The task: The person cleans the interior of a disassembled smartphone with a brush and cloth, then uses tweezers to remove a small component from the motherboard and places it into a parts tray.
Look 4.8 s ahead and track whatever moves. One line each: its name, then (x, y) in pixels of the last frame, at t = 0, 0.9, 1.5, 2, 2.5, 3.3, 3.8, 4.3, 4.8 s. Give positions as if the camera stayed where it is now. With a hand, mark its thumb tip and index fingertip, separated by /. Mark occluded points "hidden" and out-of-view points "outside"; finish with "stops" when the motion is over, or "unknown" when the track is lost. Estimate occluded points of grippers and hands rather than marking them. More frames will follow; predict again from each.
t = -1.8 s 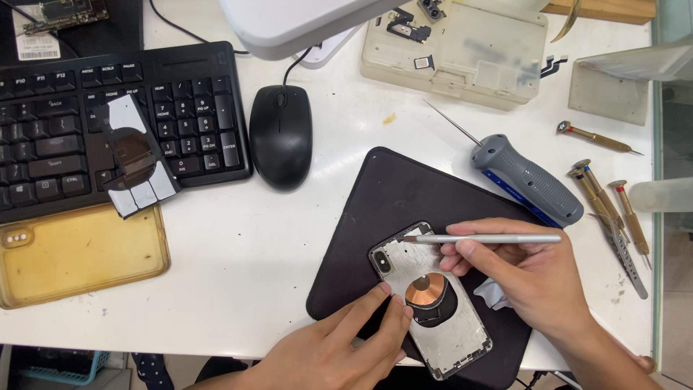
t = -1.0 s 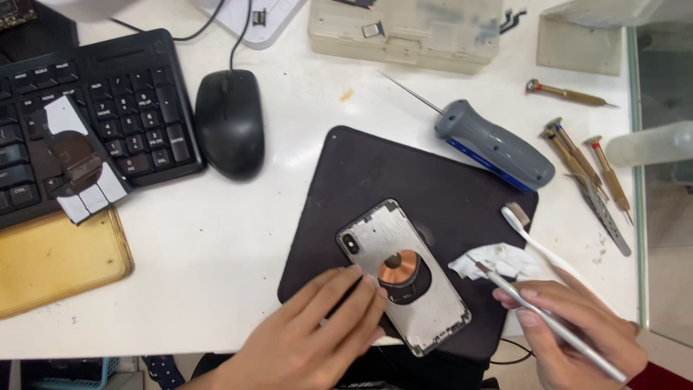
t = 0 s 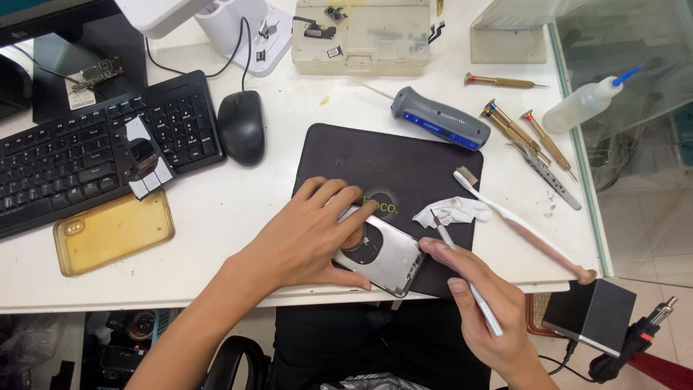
silver smartphone housing with copper coil: (370, 248) (365, 259) (362, 256) stops
silver craft knife: (468, 274) (457, 263) (456, 262) (449, 258) (456, 261) (454, 258) (442, 257) stops
left hand: (369, 290)/(367, 203) (371, 298)/(362, 238) (366, 297)/(356, 237) (364, 296)/(357, 246) stops
right hand: (449, 277)/(439, 245) (440, 262)/(437, 239) (443, 256)/(441, 238) (434, 255)/(430, 235) (442, 251)/(439, 237) (432, 246)/(431, 231) (423, 245)/(424, 231) (421, 249)/(423, 233) (420, 247)/(421, 227)

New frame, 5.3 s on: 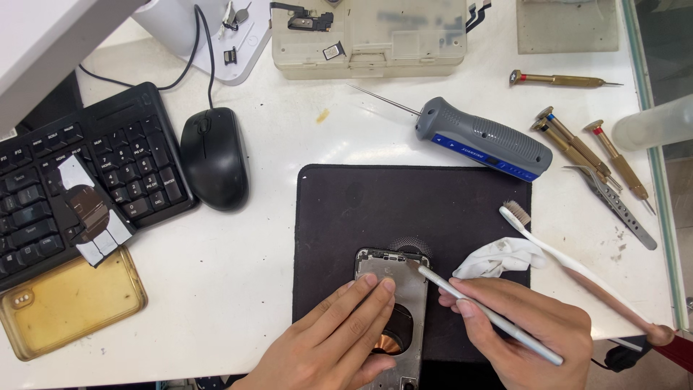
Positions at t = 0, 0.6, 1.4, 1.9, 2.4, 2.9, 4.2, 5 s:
silver craft knife: (486, 312) (483, 313) (468, 309) (489, 315) (481, 312) (488, 305) (486, 308) (473, 305)
right hand: (462, 299)/(460, 275) (456, 298)/(457, 275) (447, 297)/(445, 273) (462, 297)/(461, 275) (457, 297)/(457, 273) (466, 288)/(465, 268) (460, 292)/(457, 271) (452, 295)/(449, 269)

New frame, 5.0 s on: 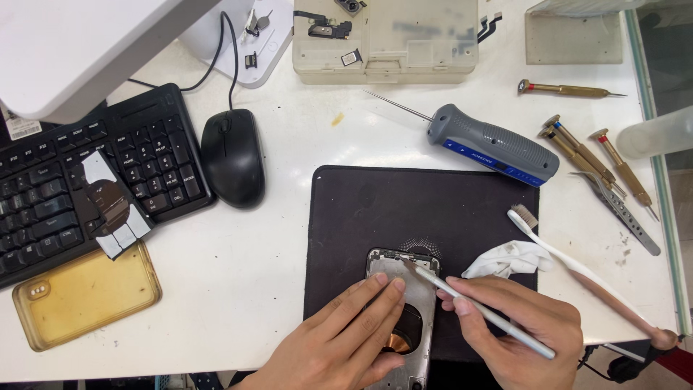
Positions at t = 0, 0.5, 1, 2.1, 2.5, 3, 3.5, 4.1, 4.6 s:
silver craft knife: (480, 309) (473, 307) (474, 304) (469, 303) (508, 316) (497, 317) (490, 313) (493, 312) (508, 317)
right hand: (458, 299)/(456, 273) (452, 299)/(450, 272) (454, 298)/(449, 271) (451, 297)/(448, 270) (488, 300)/(485, 278) (475, 304)/(474, 282) (469, 298)/(466, 277) (470, 297)/(466, 275) (485, 300)/(482, 278)

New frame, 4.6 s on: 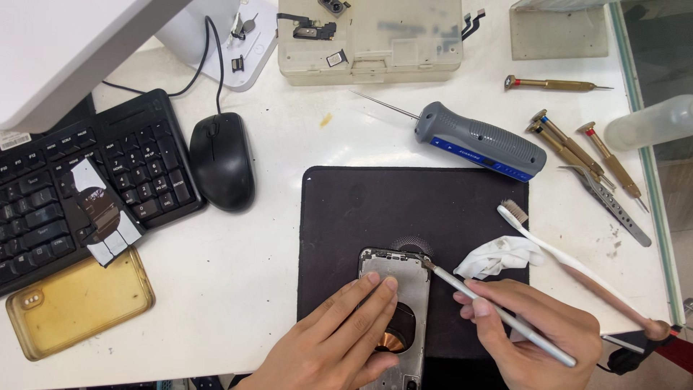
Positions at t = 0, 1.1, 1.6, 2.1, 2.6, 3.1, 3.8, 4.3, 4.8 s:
silver smartphone housing with copper coil: hidden (396, 321) (399, 324) (403, 319) (401, 337) (359, 278) (371, 339) (372, 344) (369, 352)
silver craft knife: (500, 312) (511, 316) (600, 219) (587, 231) (554, 205) stops
right hand: (475, 295)/(472, 274) (491, 304)/(488, 286) (602, 254)/(584, 206) (620, 269)/(585, 219) (514, 305)/(518, 274) (447, 324)/(445, 303) (387, 358)/(369, 336) (400, 356)/(396, 342) (401, 359)/(404, 344)

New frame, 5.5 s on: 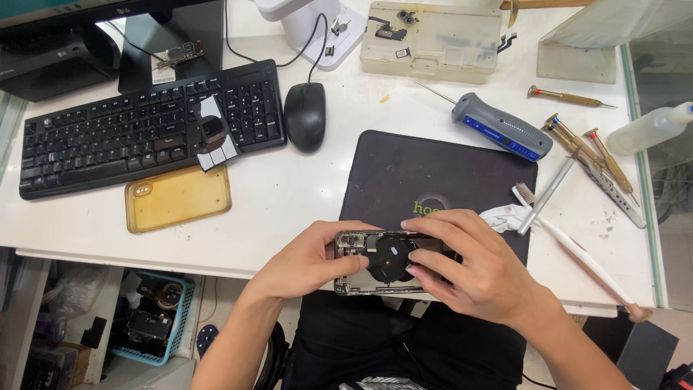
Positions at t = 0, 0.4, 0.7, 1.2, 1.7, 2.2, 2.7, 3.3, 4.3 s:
silver smartphone housing with copper coil: (394, 263) (393, 257) (398, 251) (409, 252) (406, 251) (406, 259) (408, 262) (411, 258) (412, 246)
left hand: (368, 263)/(387, 242) (377, 249)/(384, 231) (388, 241)/(385, 222) (390, 247)/(397, 215) (395, 241)/(394, 217) (394, 253)/(386, 229) (397, 256)/(397, 232) (399, 254)/(397, 225) (395, 242)/(397, 214)
right hand: (409, 272)/(415, 256) (408, 266)/(407, 252) (411, 262)/(411, 247) (417, 258)/(408, 240) (414, 259)/(413, 243) (416, 287)/(419, 239) (416, 294)/(415, 243) (414, 284)/(421, 239) (436, 248)/(425, 215)

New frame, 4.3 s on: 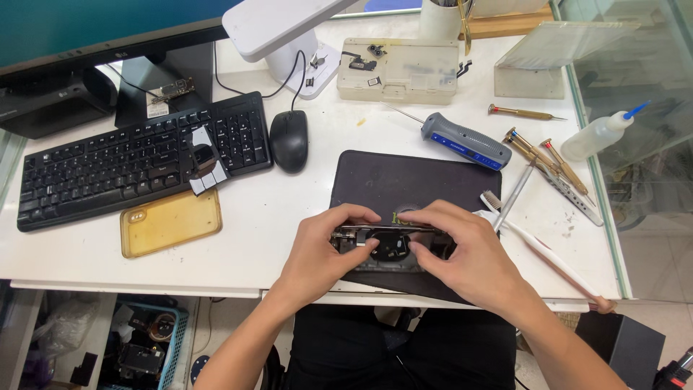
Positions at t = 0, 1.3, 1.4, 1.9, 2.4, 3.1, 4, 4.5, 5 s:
silver smartphone housing with copper coil: (390, 248) (397, 260) (398, 260) (401, 253) (396, 254) (403, 259) (385, 246) (366, 242) (352, 242)
crumpled white cloth: (486, 219) (486, 219) (466, 223) (628, 333) (531, 329) hidden (517, 352) (301, 231) (311, 218)
left hand: (374, 245)/(375, 219) (378, 297)/(373, 258) (377, 293)/(366, 238) (384, 285)/(370, 224) (378, 282)/(374, 226) (375, 300)/(362, 221) (351, 290)/(344, 217) (344, 286)/(338, 209) (344, 283)/(328, 197)
right hand: (412, 248)/(400, 218) (463, 255)/(464, 224) (467, 247)/(466, 221) (623, 343)/(647, 350) (532, 333)/(531, 324) (524, 301)/(523, 284) (539, 363)/(530, 334) (347, 271)/(331, 251) (364, 246)/(346, 229)

